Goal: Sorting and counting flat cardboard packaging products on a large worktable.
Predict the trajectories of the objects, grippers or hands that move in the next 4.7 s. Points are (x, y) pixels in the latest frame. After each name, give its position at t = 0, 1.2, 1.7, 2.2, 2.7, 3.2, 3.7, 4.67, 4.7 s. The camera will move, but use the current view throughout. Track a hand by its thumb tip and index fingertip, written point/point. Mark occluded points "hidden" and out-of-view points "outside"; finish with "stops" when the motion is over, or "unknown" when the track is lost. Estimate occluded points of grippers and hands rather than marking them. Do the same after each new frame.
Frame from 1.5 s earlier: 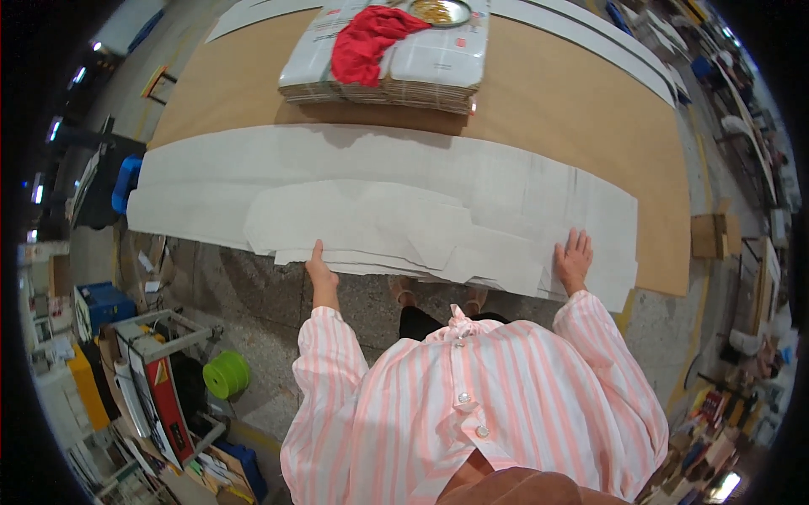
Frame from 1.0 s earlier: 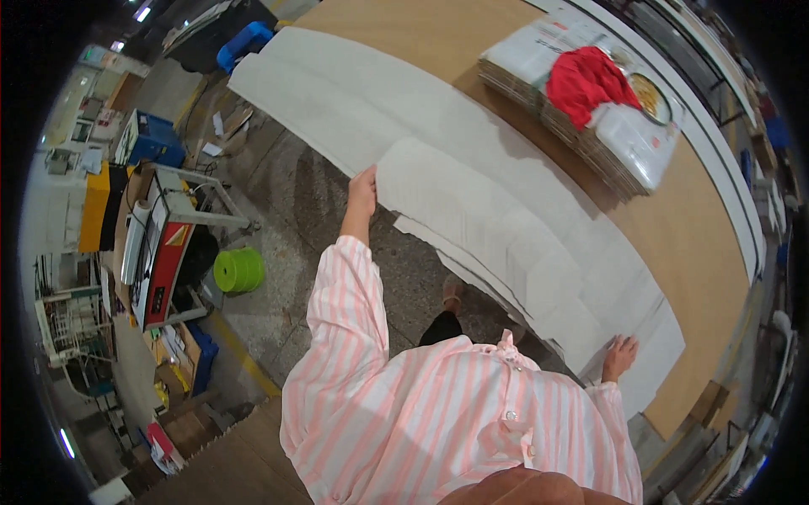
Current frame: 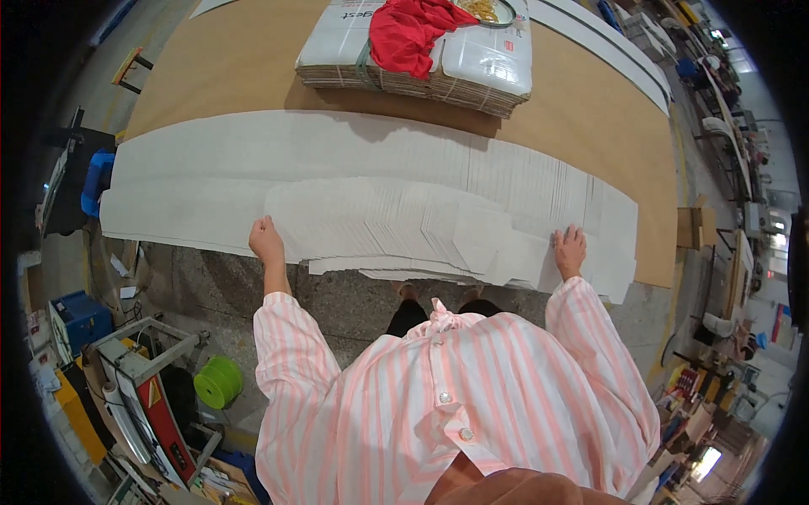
fanned stack of white cardboard blanks: (411, 230) (408, 231) (374, 227) (344, 226) (341, 229) (382, 231) (455, 249) (483, 250) (485, 250)
left hand: (267, 218)/(269, 226) (258, 218)/(262, 219) (269, 227)/(271, 230) (278, 227)/(278, 239) (280, 226)/(281, 236) (273, 238)/(279, 240) (368, 241)/(362, 236) (456, 264)/(445, 256) (460, 264)/(448, 255)
right hand: (557, 234)/(572, 225) (553, 232)/(569, 223) (415, 184)/(415, 174) (367, 180)/(364, 176) (340, 186)/(338, 181) (519, 194)/(524, 181) (576, 245)/(586, 239) (577, 238)/(586, 227) (578, 237)/(588, 226)

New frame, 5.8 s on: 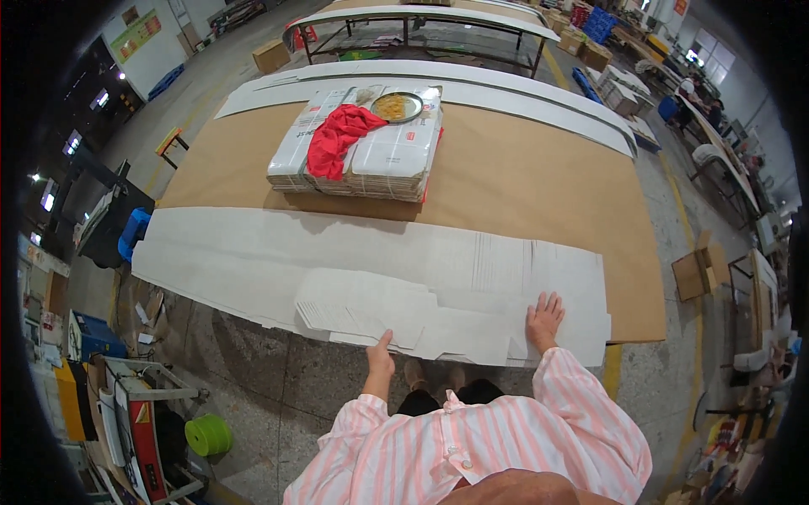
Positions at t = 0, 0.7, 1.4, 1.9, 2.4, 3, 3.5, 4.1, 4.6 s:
fanned stack of white cardboard blanks: (411, 316) (434, 323) (434, 323) (434, 323) (424, 322) (423, 319) (429, 321) (413, 322) (405, 320)
red-and-white printed cardboard blank: hidden (544, 283) (423, 258) (469, 275) hidden hidden hidden hidden hidden
left hand: (390, 332)/(384, 324) (486, 343)/(485, 321) (441, 331)/(433, 315) (466, 338)/(461, 314) (389, 330)/(379, 326) (357, 330)/(358, 322) (325, 311)/(318, 314) (320, 315)/(320, 317) (335, 324)/(334, 318)

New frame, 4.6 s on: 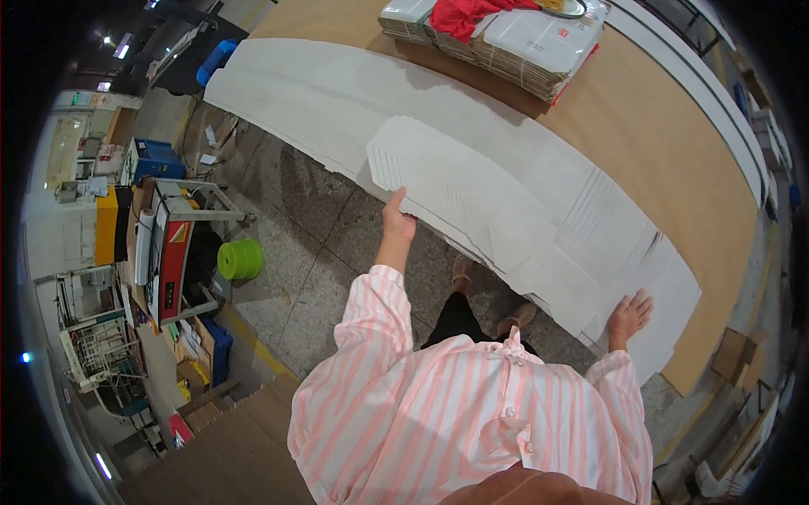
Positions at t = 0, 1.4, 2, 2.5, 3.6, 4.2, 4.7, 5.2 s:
fanned stack of white cardboard blanks: (480, 215) (511, 242) (512, 236) (522, 243) (515, 240) (514, 241) (515, 240) (524, 235)
left hand: (404, 189)/(406, 181) (419, 192)/(426, 190) (464, 229)/(468, 217) (476, 233)/(469, 219) (492, 247)/(485, 236) (490, 249)/(482, 240) (494, 250)/(486, 239) (505, 257)/(496, 240)

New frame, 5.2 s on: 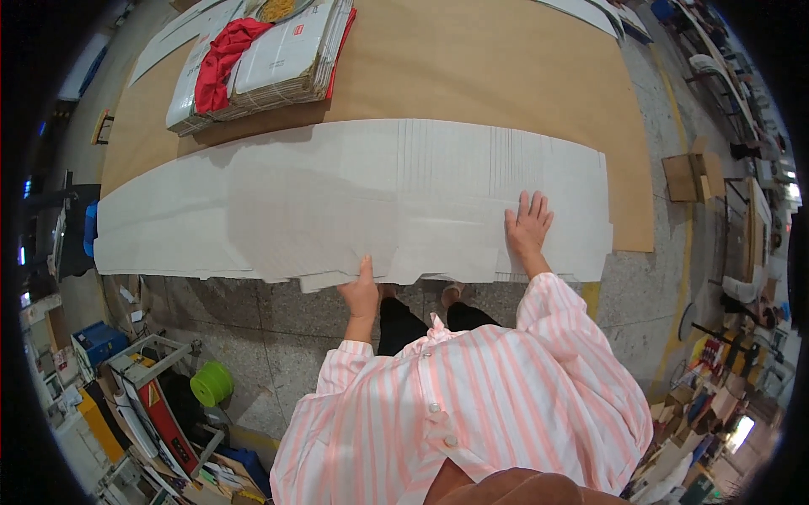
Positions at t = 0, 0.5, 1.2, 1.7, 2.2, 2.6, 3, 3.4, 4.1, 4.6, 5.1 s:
fanned stack of white cardboard blanks: (367, 231) (369, 235) (365, 233) (365, 232) (369, 230) (383, 227) (397, 230) (406, 230) (403, 230) (408, 232) (409, 232)
left hand: (366, 259)/(349, 250) (349, 254)/(344, 250) (349, 251)/(345, 251) (342, 251)/(348, 243) (316, 250)/(323, 239) (321, 253)/(319, 251) (334, 257)/(348, 242) (377, 252)/(371, 248) (330, 243)/(336, 231) (327, 237)/(331, 239) (329, 238)/(324, 247)

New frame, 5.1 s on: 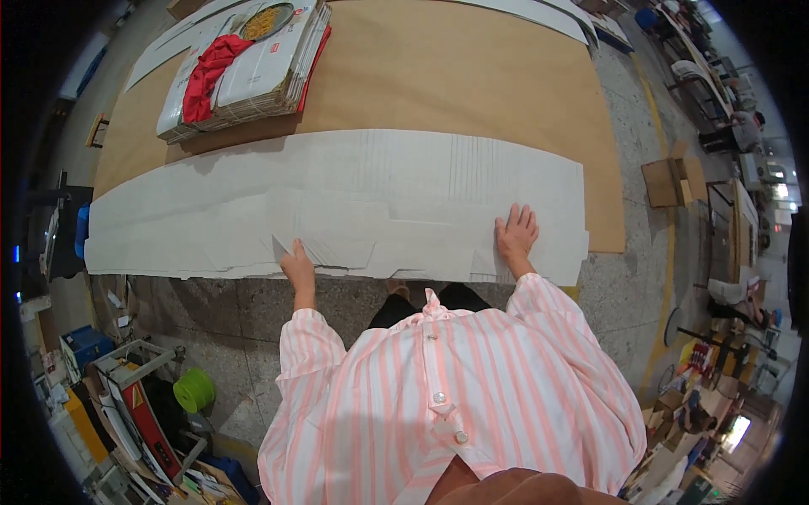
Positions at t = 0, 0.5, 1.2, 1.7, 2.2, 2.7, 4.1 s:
left hand: (300, 240)/(297, 249) (293, 244)/(287, 244) (293, 244)/(291, 248) (291, 243)/(290, 244) (293, 244)/(276, 244) (308, 237)/(301, 231) (333, 242)/(336, 242)

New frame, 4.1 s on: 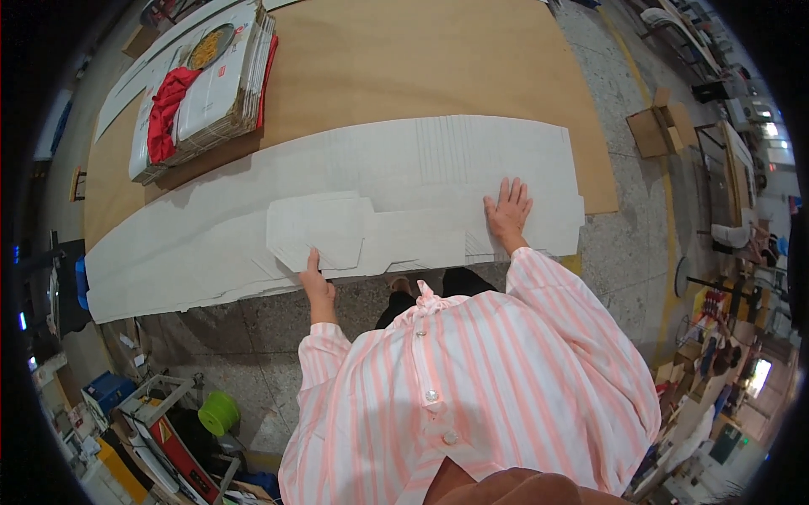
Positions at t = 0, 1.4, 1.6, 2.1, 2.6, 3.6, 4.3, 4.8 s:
fanned stack of white cardboard blanks: (369, 234) (374, 230) (378, 233) (373, 236) (388, 236) (395, 229) (397, 226) (401, 232)
left hand: (315, 250)/(318, 249) (317, 249)/(319, 248) (332, 250)/(328, 253) (302, 262)/(289, 261) (324, 234)/(318, 233) (308, 228)/(316, 223) (311, 226)/(316, 228) (310, 231)/(316, 233)

